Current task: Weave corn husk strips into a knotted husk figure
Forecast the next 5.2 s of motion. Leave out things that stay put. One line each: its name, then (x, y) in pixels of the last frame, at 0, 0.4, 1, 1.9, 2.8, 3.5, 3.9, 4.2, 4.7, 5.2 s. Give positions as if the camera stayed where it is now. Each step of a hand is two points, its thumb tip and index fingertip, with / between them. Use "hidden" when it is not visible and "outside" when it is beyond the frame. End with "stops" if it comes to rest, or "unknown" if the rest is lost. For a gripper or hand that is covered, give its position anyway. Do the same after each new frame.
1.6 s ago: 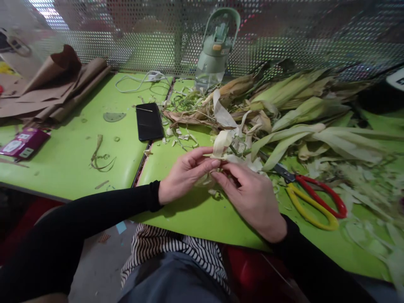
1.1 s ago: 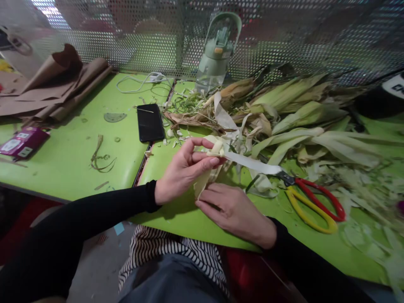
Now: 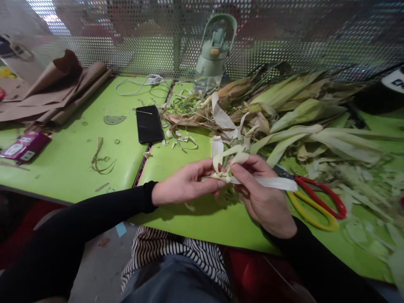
knotted pale corn husk strips: (226, 177) (223, 175) (219, 174) (220, 186) (229, 198) (218, 174) (219, 164) (220, 170) (221, 175) (219, 179)
left hand: (232, 186)/(229, 178) (238, 186)/(227, 174) (233, 181)/(223, 176) (230, 194)/(222, 195) (239, 205)/(239, 214) (223, 170)/(225, 178) (223, 163)/(231, 161) (226, 168)/(233, 170) (231, 179)/(222, 173) (234, 187)/(219, 186)
right hand: (230, 164)/(229, 164) (227, 166)/(225, 163) (248, 166)/(226, 161) (217, 174)/(213, 176) (226, 166)/(218, 170) (231, 163)/(231, 167) (206, 184)/(210, 186) (206, 190)/(205, 197) (226, 175)/(226, 185) (234, 181)/(239, 195)

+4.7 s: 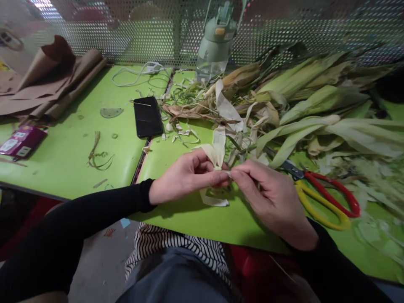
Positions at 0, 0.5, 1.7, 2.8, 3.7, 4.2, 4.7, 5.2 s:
knotted pale corn husk strips: (224, 172) (223, 175) (223, 187) (232, 181) (223, 170) (231, 182) (222, 171) (223, 168)
left hand: (236, 177)/(226, 169) (239, 186)/(223, 183) (223, 193)/(231, 196) (235, 183)/(233, 192) (228, 170)/(220, 170) (240, 188)/(231, 183) (230, 175)/(219, 174) (224, 167)/(223, 172)
right hand: (230, 171)/(229, 182) (239, 179)/(244, 193) (218, 174)/(214, 171) (228, 161)/(223, 160) (229, 169)/(228, 173) (249, 160)/(249, 175) (224, 176)/(224, 185) (230, 171)/(230, 178)

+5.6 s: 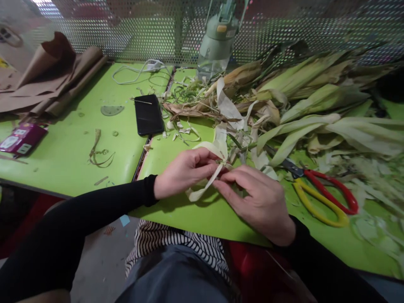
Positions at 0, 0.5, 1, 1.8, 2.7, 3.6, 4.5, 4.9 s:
knotted pale corn husk strips: (223, 163) (226, 167) (228, 169) (222, 165) (224, 187) (224, 164) (218, 160) (224, 169)
left hand: (226, 168)/(221, 169) (222, 168)/(221, 173) (229, 173)/(226, 180) (229, 167)/(231, 163) (236, 195)/(231, 199) (225, 163)/(231, 169) (224, 160)/(224, 167) (229, 174)/(229, 178)
right hand: (218, 181)/(222, 185) (224, 177)/(228, 187) (227, 186)/(233, 199) (211, 184)/(220, 200) (223, 169)/(225, 179) (238, 161)/(230, 161) (222, 182)/(212, 180) (227, 167)/(230, 168)

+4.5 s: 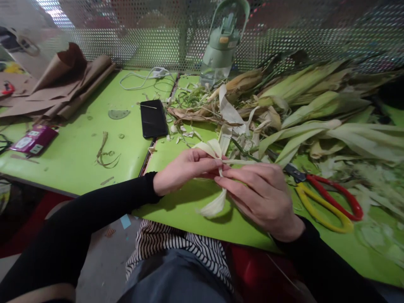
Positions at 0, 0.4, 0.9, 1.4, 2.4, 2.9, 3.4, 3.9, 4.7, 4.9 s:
knotted pale corn husk strips: (220, 162) (226, 172) (218, 173) (226, 174) (224, 179) (225, 173) (222, 162) (225, 168) (226, 172) (225, 175)
left hand: (226, 163)/(226, 170) (231, 176)/(230, 180) (214, 177)/(213, 179) (238, 187)/(230, 188) (238, 203)/(216, 196) (228, 186)/(220, 193) (221, 158)/(218, 173) (226, 165)/(222, 177) (237, 177)/(223, 181) (232, 175)/(226, 181)
right hand: (224, 184)/(214, 182) (228, 169)/(231, 171) (224, 180)/(220, 180) (231, 178)/(228, 166) (223, 177)/(225, 163) (231, 172)/(231, 173) (245, 166)/(240, 167) (232, 171)/(233, 168) (233, 172)/(234, 171) (227, 177)/(225, 172)

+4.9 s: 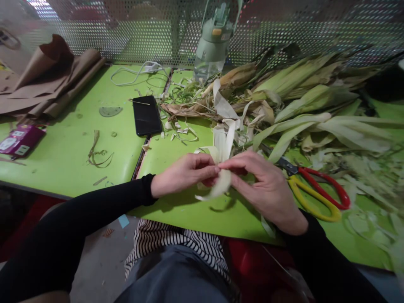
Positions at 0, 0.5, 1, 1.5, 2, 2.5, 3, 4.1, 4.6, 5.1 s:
knotted pale corn husk strips: (220, 170) (222, 167) (221, 167) (221, 167) (217, 165) (213, 155) (211, 155) (221, 164) (217, 172) (221, 169)
left hand: (227, 170)/(221, 176) (219, 161)/(224, 166) (225, 164)/(227, 168) (222, 161)/(228, 163) (214, 160)/(216, 163) (208, 150)/(213, 150) (208, 151)/(213, 150) (231, 169)/(216, 170) (215, 172)/(208, 173) (224, 166)/(217, 176)
right hand: (222, 172)/(220, 167) (231, 173)/(229, 174) (237, 181)/(233, 184) (228, 177)/(226, 176) (225, 177)/(222, 177) (231, 173)/(219, 171) (230, 166)/(216, 158) (225, 162)/(228, 159) (224, 180)/(229, 172) (256, 167)/(232, 157)

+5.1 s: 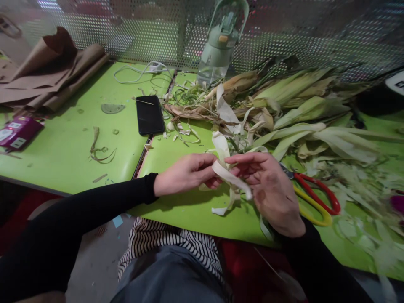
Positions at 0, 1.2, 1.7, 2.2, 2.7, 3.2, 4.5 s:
knotted pale corn husk strips: (223, 172) (223, 181) (221, 184) (224, 177) stops
left hand: (226, 169)/(219, 178) (223, 184)/(224, 183) (220, 189)/(222, 182) (222, 178)/(227, 177) (227, 175)/(227, 175) (227, 180)/(222, 173) (231, 176)/(221, 177)
right hand: (260, 171)/(235, 161) (228, 178)/(228, 182) (223, 183)/(223, 189) (228, 176)/(229, 178) (228, 178)/(231, 185) (228, 182)/(228, 186) (231, 175)/(230, 178)

